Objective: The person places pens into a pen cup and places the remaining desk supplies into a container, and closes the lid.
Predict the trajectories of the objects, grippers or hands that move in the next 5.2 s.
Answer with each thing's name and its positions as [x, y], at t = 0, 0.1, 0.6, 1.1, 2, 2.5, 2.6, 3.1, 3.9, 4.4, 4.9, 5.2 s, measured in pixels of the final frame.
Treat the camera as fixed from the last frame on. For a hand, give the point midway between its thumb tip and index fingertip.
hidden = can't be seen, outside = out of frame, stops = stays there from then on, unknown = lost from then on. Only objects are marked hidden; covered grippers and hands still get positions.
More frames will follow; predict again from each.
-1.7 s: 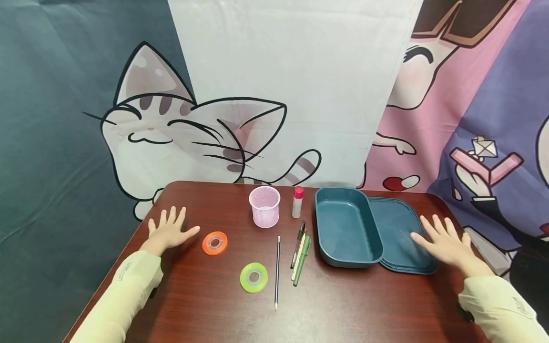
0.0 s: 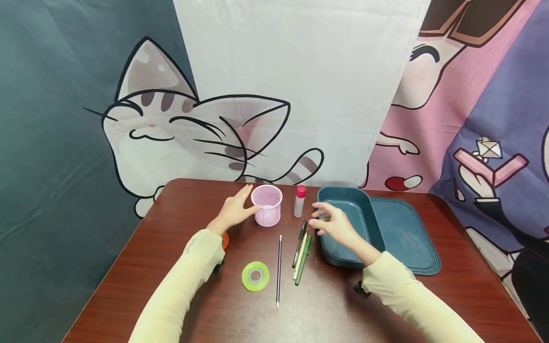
dark blue pencil: [279, 272] [279, 272] [279, 272] [278, 272] [280, 274] [283, 259] [284, 252] [290, 198] [282, 183] [279, 190] [276, 194] [276, 196]
right hand: [310, 214] [302, 218] [280, 231] [278, 241] [279, 243] [283, 225] [285, 218] [303, 169] [299, 161] [292, 170] [287, 177] [288, 176]

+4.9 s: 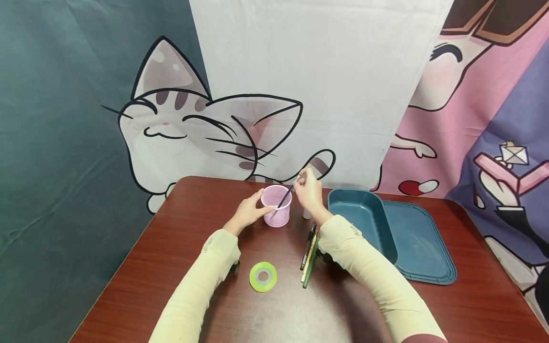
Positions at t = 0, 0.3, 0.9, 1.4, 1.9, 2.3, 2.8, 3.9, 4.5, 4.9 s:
green pen: [311, 263] [311, 263] [311, 263] [311, 263] [311, 263] [311, 263] [311, 266] [307, 278] [304, 284] [304, 283]
right hand: [297, 178] [299, 177] [305, 181] [303, 196] [301, 214] [300, 224] [306, 235] [304, 253] [299, 261] [300, 261]

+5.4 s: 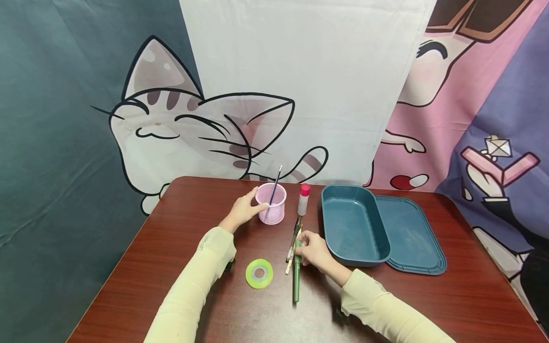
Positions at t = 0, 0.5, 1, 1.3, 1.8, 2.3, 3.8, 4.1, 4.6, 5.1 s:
green pen: [297, 271] [294, 234] [292, 197] [290, 186] [287, 187] [284, 190] [271, 198] stops
right hand: [295, 248] [300, 211] [305, 180] [305, 171] [299, 172] [291, 179] [292, 188] [296, 195] [293, 210] [295, 223]

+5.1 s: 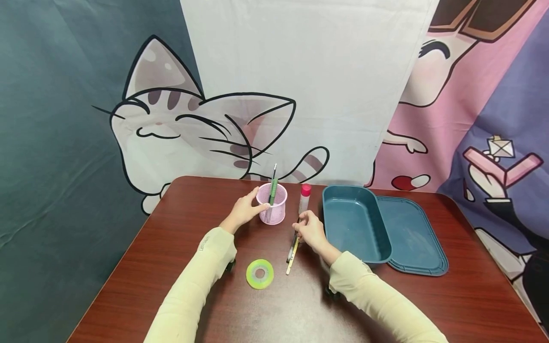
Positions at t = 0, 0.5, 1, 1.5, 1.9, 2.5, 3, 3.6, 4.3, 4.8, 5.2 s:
pale yellow pen: [294, 251] [295, 250] [294, 250] [299, 255] [299, 257] [297, 251] [294, 228] [299, 198] [292, 183] [288, 182] [285, 188]
right hand: [296, 223] [301, 230] [299, 230] [298, 234] [298, 235] [298, 228] [299, 205] [308, 178] [303, 165] [300, 165] [295, 171]

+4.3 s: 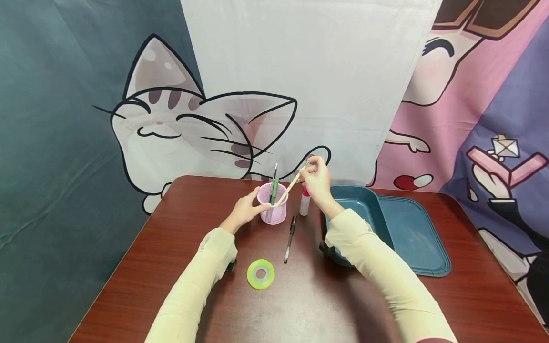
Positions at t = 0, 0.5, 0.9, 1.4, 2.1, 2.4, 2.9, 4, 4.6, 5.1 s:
pale yellow pen: [293, 183] [290, 182] [286, 188] [283, 194] [282, 198] [277, 198] stops
right hand: [304, 165] [302, 165] [296, 171] [292, 177] [288, 182] [289, 181] [290, 181] [292, 211] [292, 220] [290, 222]

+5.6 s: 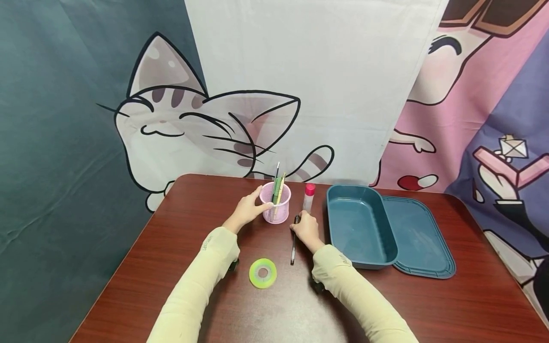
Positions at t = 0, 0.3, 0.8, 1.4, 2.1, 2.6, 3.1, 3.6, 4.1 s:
black and clear pen: [294, 240] [295, 241] [294, 243] [295, 233] [294, 210] [293, 194] [297, 180] [295, 182] [291, 187]
right hand: [294, 224] [295, 225] [294, 223] [296, 212] [296, 188] [299, 170] [306, 162] [304, 166] [299, 174]

